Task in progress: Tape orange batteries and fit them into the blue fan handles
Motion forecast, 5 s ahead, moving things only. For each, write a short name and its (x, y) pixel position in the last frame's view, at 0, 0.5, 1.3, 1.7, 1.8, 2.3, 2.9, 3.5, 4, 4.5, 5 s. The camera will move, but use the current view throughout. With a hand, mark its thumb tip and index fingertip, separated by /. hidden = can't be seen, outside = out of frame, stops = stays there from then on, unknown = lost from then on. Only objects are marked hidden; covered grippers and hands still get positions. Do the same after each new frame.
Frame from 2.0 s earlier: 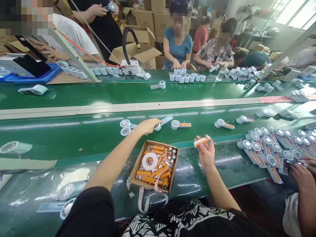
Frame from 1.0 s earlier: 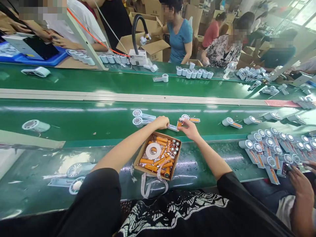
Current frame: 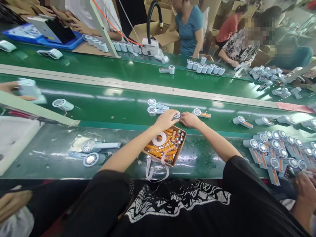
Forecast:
white tape roll: (159, 138) (158, 140) (125, 149) (135, 156) (135, 155) (132, 151) (150, 148) (157, 146) (166, 144) (163, 145) (163, 145)
blue fan housing: (178, 116) (179, 122) stops
blue fan housing: (155, 111) (155, 111) (155, 111) (155, 111) (155, 111) (155, 111) (155, 111) (155, 111) (155, 111) (187, 112) (188, 118)
orange battery: hidden hidden hidden hidden hidden (152, 139) (163, 141) (171, 135) (208, 117) (207, 126) (196, 117)
left hand: (176, 121)/(176, 117) (160, 146)/(162, 142) (136, 156)/(133, 146) (139, 161)/(138, 154) (137, 161)/(139, 156) (130, 159)/(137, 152) (146, 156)/(154, 149) (165, 150)/(163, 144) (170, 149)/(168, 144) (182, 117)/(182, 116) (181, 119)/(182, 120)
right hand: (180, 121)/(181, 121) (168, 143)/(165, 141) (155, 188)/(163, 186) (151, 147)/(153, 143) (152, 147)/(153, 145) (151, 145)/(150, 139) (161, 146)/(160, 142) (168, 139)/(173, 132) (203, 118)/(209, 114) (206, 127)/(211, 121) (194, 117)/(195, 114)

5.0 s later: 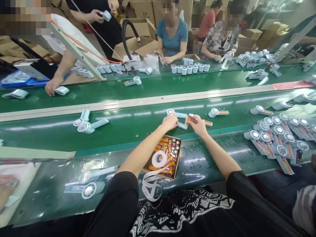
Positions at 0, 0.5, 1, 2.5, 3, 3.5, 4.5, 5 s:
white tape roll: (159, 159) (159, 159) (159, 159) (159, 159) (159, 159) (159, 159) (151, 158) (112, 169)
blue fan housing: (179, 124) (180, 124) (176, 124) (168, 127) (170, 124) (173, 126) (157, 141) (157, 141)
orange battery: (189, 120) (184, 125) hidden (171, 129) hidden hidden (163, 146) (163, 146)
left hand: (175, 125)/(176, 126) (179, 120)/(180, 122) (174, 136)/(175, 129) (170, 124)/(172, 123) (174, 120)/(176, 120) (177, 119)/(177, 119) (152, 167)/(158, 162) (129, 173)/(124, 164)
right hand: (187, 121)/(187, 117) (186, 126)/(184, 124) (182, 127)/(182, 126) (173, 126)/(174, 126) (172, 125)/(175, 125) (177, 125)/(179, 125) (170, 150)/(168, 145) (154, 180)/(157, 175)

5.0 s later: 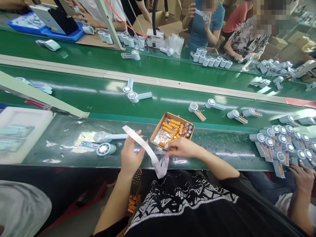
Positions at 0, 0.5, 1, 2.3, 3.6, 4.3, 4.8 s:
white tape roll: (133, 134) (152, 140) (155, 141) (165, 148) (186, 149) (176, 138) (170, 131)
blue fan housing: (214, 105) (214, 105) (214, 105) (214, 105) (214, 105) (250, 104) (213, 99)
orange battery: hidden hidden hidden (181, 140) (231, 113) (232, 141) (231, 140)
left hand: (145, 142)/(143, 133) (153, 148)/(158, 146) (154, 150)/(158, 149) (160, 154)/(169, 151) (184, 151)/(187, 148) (234, 113)/(236, 108) (194, 104)/(197, 103)
right hand: (165, 155)/(167, 152) (169, 129)/(170, 128) (169, 136)/(169, 134) (174, 145)/(181, 142) (225, 114)/(230, 109) (231, 141)/(234, 140) (232, 139)/(233, 137)

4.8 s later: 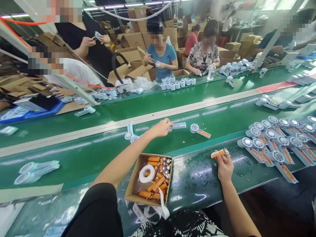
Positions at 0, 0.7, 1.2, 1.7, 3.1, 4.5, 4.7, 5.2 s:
white tape roll: (147, 174) (147, 174) (147, 174) (147, 174) (129, 198) (157, 189) (142, 181) (140, 183)
blue fan housing: (175, 126) (168, 140) (169, 140) (171, 139) (190, 134) stops
blue fan housing: (136, 140) (136, 140) (136, 140) (136, 140) (136, 140) (136, 140) (136, 140) (169, 128)
orange battery: (219, 153) (175, 135) (177, 138) hidden hidden hidden hidden hidden
orange battery: hidden hidden hidden hidden (139, 197) (173, 147) (184, 144) (183, 150)
left hand: (168, 130)/(172, 127) (170, 139)/(168, 137) (174, 137)/(172, 132) (176, 133)/(174, 129) (127, 210)/(133, 205) (158, 195)/(163, 187) (150, 189)/(152, 181) (171, 133)/(170, 133)
right hand: (217, 154)/(221, 148) (173, 138)/(172, 134) (177, 140)/(176, 138) (175, 142)/(175, 138) (157, 183)/(156, 184) (171, 147)/(177, 138) (183, 145)/(192, 132) (183, 153)/(190, 141)

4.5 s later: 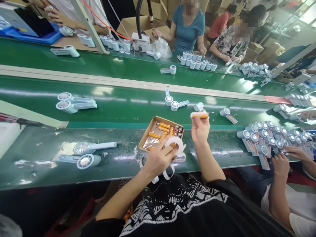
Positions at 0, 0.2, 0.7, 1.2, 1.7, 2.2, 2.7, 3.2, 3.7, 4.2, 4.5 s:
white tape roll: (174, 145) (157, 138) (156, 138) (156, 138) (156, 138) (154, 139) (154, 137) (149, 141) (143, 152) (153, 148) (152, 149)
blue fan housing: (178, 105) (178, 105) (184, 104) (185, 112) (187, 112) (188, 109) (191, 110) (215, 110) stops
orange battery: (199, 116) (207, 118) (201, 125) (194, 112) (189, 115) (191, 115) (194, 116) (218, 115) stops
left hand: (173, 151)/(177, 147) (162, 146)/(164, 141) (184, 110)/(182, 109) (184, 110)/(183, 112) (187, 108)/(187, 111) (163, 130)/(163, 131) (154, 141)/(153, 139) (149, 150)/(150, 146) (148, 159)/(148, 156) (150, 154)/(157, 150) (151, 157)/(156, 152)
right hand: (196, 116)/(200, 111) (206, 118)/(214, 111) (200, 126)/(205, 119) (193, 113)/(192, 108) (189, 116)/(187, 114) (189, 113)/(189, 114) (191, 118)/(190, 116) (169, 180)/(171, 183) (169, 139)/(167, 138) (172, 142)/(170, 142) (170, 143)/(170, 144)

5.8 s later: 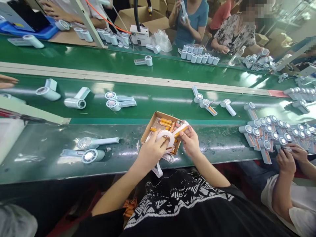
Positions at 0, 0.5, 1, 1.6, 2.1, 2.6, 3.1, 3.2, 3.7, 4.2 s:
white tape roll: (165, 138) (159, 137) (159, 135) (159, 135) (159, 135) (159, 135) (159, 135) (159, 136) (158, 138) hidden
blue fan housing: (197, 95) (197, 95) (202, 97) (191, 107) (193, 108) (197, 107) (194, 105) (194, 105) (190, 109) (191, 110)
orange battery: (181, 130) (225, 115) (215, 129) (213, 128) (204, 104) (200, 108) (197, 111) (196, 111) (193, 114) hidden
left hand: (166, 144)/(169, 141) (163, 141)/(164, 136) (204, 105)/(203, 95) (184, 111)/(187, 107) (191, 110)/(189, 108) (196, 108)/(193, 105) (169, 119)/(169, 121) (165, 124)/(165, 126) (184, 111)/(190, 108) (187, 111)/(194, 107)
right hand: (179, 133)/(181, 123) (223, 115)/(230, 111) (212, 130)/(215, 127) (209, 130)/(211, 127) (201, 107)/(203, 102) (199, 111)/(196, 108) (196, 109)/(194, 110) (197, 109)/(195, 110) (191, 112)/(191, 114) (191, 113)/(193, 114)

